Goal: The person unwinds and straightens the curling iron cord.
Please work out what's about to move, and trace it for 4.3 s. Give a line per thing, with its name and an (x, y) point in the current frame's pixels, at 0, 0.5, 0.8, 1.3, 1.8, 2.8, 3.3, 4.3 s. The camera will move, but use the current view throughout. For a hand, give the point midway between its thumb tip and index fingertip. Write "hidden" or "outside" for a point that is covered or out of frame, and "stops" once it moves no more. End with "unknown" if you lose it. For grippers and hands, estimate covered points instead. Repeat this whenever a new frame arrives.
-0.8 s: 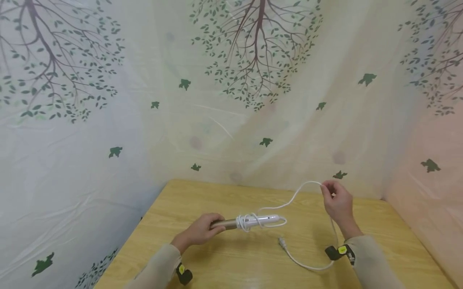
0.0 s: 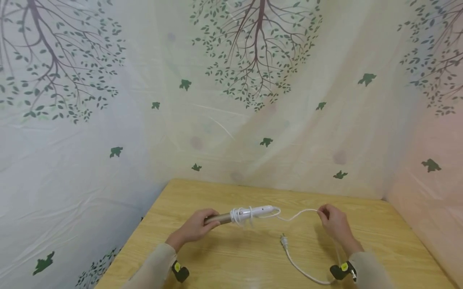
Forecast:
white and gold curling iron: (240, 214) (231, 199) (230, 196) (228, 195) (228, 197) (233, 202) (234, 201) (239, 200)
white power cord with plug: (300, 213) (287, 230) (285, 235) (279, 245) stops
left hand: (222, 220) (215, 208) (213, 206) (213, 206) (214, 207) (217, 211) (218, 211) (223, 210)
right hand: (319, 212) (312, 233) (308, 240) (304, 251) (308, 250) (310, 240) (299, 224) (273, 216)

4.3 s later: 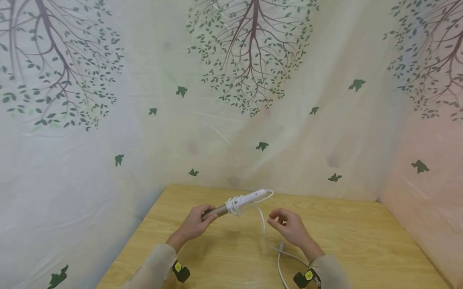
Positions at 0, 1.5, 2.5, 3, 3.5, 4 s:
white and gold curling iron: (235, 204) (236, 207) (235, 211) (236, 216) (237, 220) (238, 223)
white power cord with plug: (276, 249) (278, 244) (290, 237) (296, 227) (300, 214) (303, 215)
left hand: (219, 214) (220, 217) (219, 220) (220, 224) (222, 226) (221, 227)
right hand: (269, 219) (270, 234) (281, 224) (286, 208) (291, 192) (297, 195)

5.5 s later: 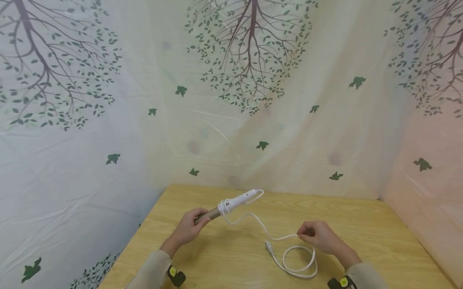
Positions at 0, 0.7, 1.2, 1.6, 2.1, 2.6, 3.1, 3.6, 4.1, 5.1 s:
white and gold curling iron: (226, 206) (224, 204) (224, 208) (224, 212) (224, 217) (224, 220) (225, 223) (223, 218) (223, 216) (224, 210)
white power cord with plug: (292, 236) (293, 242) (296, 222) (306, 195) (325, 174) (330, 178) (337, 189) (327, 213) (323, 220) (318, 230)
left hand: (211, 216) (209, 214) (210, 218) (210, 222) (210, 224) (209, 227) (209, 228) (207, 225) (207, 223) (208, 219)
right hand: (299, 236) (301, 241) (305, 223) (315, 199) (331, 178) (338, 179) (346, 189) (335, 211) (332, 219) (329, 230)

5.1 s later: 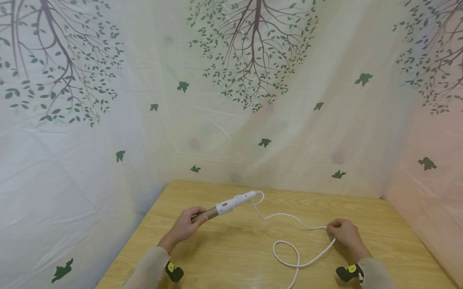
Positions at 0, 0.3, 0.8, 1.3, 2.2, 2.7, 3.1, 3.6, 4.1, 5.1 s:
white power cord with plug: (318, 228) (319, 229) (308, 229) (308, 229) (299, 229) (299, 229) (297, 228) (295, 231) (283, 250) (282, 235)
right hand: (329, 228) (329, 230) (322, 217) (297, 205) (259, 210) (260, 211) (263, 216) (265, 233) (270, 240) (278, 213)

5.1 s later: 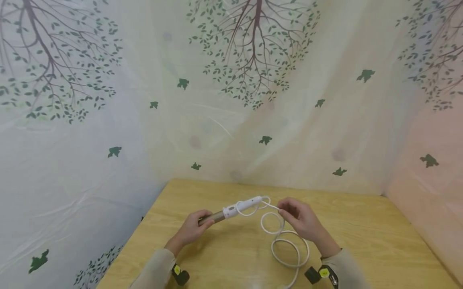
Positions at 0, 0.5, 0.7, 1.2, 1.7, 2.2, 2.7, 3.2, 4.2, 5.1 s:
white and gold curling iron: (231, 210) (231, 214) (231, 214) (232, 216) (233, 219) (233, 219) (232, 219) (229, 216) (218, 206) (203, 202)
white power cord with plug: (282, 232) (281, 227) (282, 226) (284, 224) (285, 224) (287, 228) (287, 234) (289, 237) (289, 241) (295, 237)
left hand: (215, 219) (214, 222) (215, 222) (216, 224) (216, 226) (216, 227) (216, 226) (214, 224) (205, 219) (191, 216)
right hand: (279, 210) (283, 197) (287, 192) (293, 188) (296, 194) (297, 204) (295, 214) (295, 222) (298, 232) (311, 221)

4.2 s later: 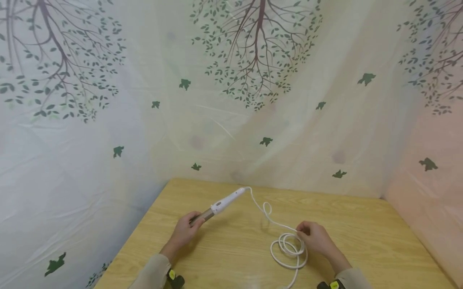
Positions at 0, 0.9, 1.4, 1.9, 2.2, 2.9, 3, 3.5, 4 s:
white and gold curling iron: (218, 206) (203, 202) (196, 202) (196, 202) (195, 201) (195, 205) (194, 206) (196, 210) (196, 214)
white power cord with plug: (289, 242) (295, 238) (297, 239) (301, 239) (302, 239) (305, 236) stops
left hand: (205, 218) (191, 215) (185, 215) (184, 214) (183, 214) (183, 217) (182, 218) (181, 220) (181, 222)
right hand: (298, 232) (311, 222) (318, 222) (326, 230) (332, 233) (338, 219) (336, 218) (335, 222) (334, 222)

